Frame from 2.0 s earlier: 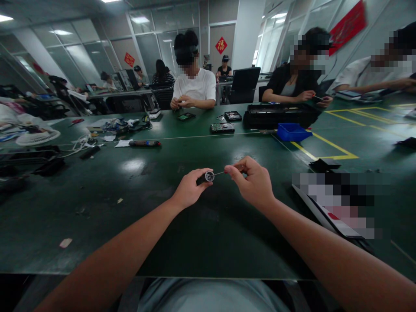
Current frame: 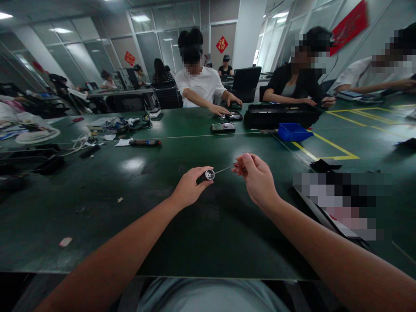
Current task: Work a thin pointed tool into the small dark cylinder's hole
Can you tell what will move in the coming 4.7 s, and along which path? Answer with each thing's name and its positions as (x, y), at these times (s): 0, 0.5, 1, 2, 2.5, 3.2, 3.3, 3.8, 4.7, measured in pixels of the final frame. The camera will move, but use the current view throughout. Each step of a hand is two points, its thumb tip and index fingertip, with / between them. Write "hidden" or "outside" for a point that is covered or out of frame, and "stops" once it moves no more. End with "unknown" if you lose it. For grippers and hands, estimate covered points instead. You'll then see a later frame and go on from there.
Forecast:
right hand: (243, 154)/(237, 161) (231, 161)/(232, 171) (233, 165)/(229, 163) (233, 166)/(228, 164) (234, 162)/(229, 167) (238, 155)/(234, 164) (239, 156)/(235, 165) (236, 159)/(233, 164) (228, 163)/(237, 176)

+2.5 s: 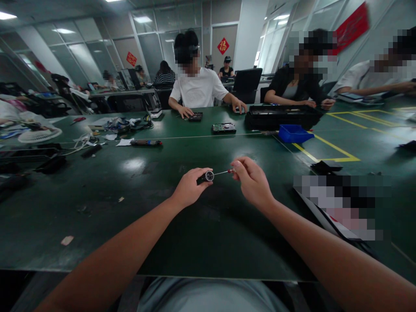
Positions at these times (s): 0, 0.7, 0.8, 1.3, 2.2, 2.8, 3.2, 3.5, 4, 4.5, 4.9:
right hand: (235, 163)/(231, 168) (240, 156)/(235, 165) (240, 157)/(236, 165) (238, 160)/(234, 164) (229, 164)/(238, 176) (230, 169)/(226, 172) (230, 168)/(225, 164) (230, 169)/(228, 162) (240, 156)/(236, 164) (240, 158)/(236, 161) (238, 160)/(234, 165)

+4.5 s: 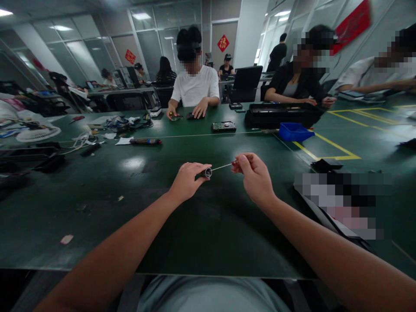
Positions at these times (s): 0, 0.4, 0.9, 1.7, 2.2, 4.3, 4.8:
small dark cylinder with silver rim: (204, 173) (204, 175) (205, 177) (195, 164) (203, 178) hidden hidden
left hand: (208, 178)/(212, 167) (209, 179)/(211, 168) (208, 181)/(211, 170) (197, 165)/(200, 159) (207, 180)/(210, 175) unknown
right hand: (240, 156)/(235, 159) (237, 158)/(234, 163) (234, 161)/(232, 166) (234, 160)/(232, 166) (234, 161)/(232, 166) (231, 162)/(229, 167) (230, 162)/(228, 168)

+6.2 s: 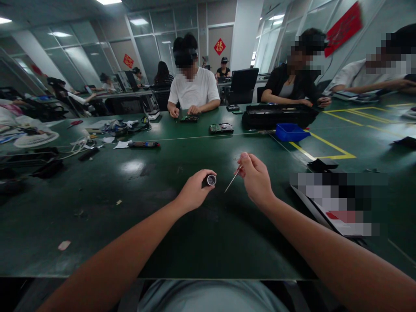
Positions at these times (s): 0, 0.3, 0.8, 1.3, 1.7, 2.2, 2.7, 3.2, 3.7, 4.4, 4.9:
thin red-handled screwdriver: (237, 172) (230, 168) (226, 169) (224, 171) (226, 173) (226, 169) (229, 169) (228, 167) (226, 171) stops
left hand: (213, 187)/(218, 176) (211, 184)/(215, 172) (210, 181)/(211, 169) stops
right hand: (242, 152)/(238, 163) (233, 158)/(230, 163) (227, 163)/(230, 169) (225, 170)/(223, 169) (226, 167)/(221, 165) (229, 166)/(227, 164) (237, 156)/(234, 163) (232, 160)/(230, 164) (222, 171)/(225, 170) (229, 168)/(225, 160) (229, 168)/(223, 166)

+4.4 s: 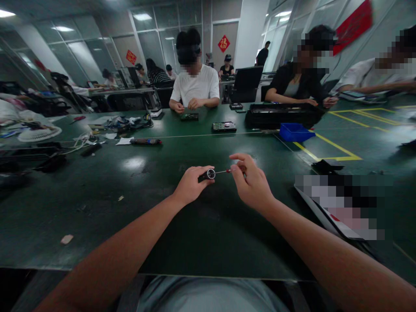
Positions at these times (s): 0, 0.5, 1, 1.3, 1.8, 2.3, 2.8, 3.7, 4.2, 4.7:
thin red-handled screwdriver: (230, 171) (230, 172) (231, 165) (233, 168) (232, 166) (230, 170) (229, 170) (233, 166) stops
small dark cylinder with silver rim: (207, 175) (207, 175) (207, 174) (206, 173) (208, 174) (207, 175) (207, 175) (205, 173) (200, 168) hidden
left hand: (214, 181)/(215, 168) (213, 180)/(214, 168) (213, 179)/(215, 167) (211, 177)/(213, 165) (214, 180)/(215, 167) (213, 181)/(214, 168) (213, 180)/(214, 168) (210, 178)/(213, 167) (207, 170)/(205, 165) (214, 188)/(214, 183)
right hand: (233, 167)/(229, 159) (233, 166)/(227, 165) (242, 154)/(236, 159) (242, 154)/(238, 160) (239, 157)/(234, 161) (232, 168)/(228, 170) (232, 166)/(225, 164) (240, 156)/(236, 161) stops

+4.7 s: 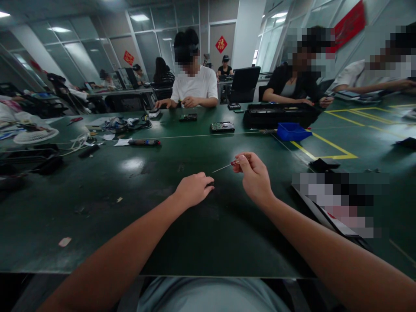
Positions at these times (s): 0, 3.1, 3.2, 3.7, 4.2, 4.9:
small dark cylinder with silver rim: hidden (61, 171) (84, 162) (182, 163) (208, 183) (203, 177)
left hand: (213, 187)/(213, 183) (46, 169)/(52, 163) (81, 160)/(84, 156) (180, 161)/(186, 150) (208, 188)/(214, 181) (207, 182)/(211, 170)
right hand: (240, 156)/(236, 159) (237, 157)/(233, 162) (237, 157)/(233, 161) (240, 156)/(235, 160) (234, 156)/(232, 163) (232, 160)/(228, 161)

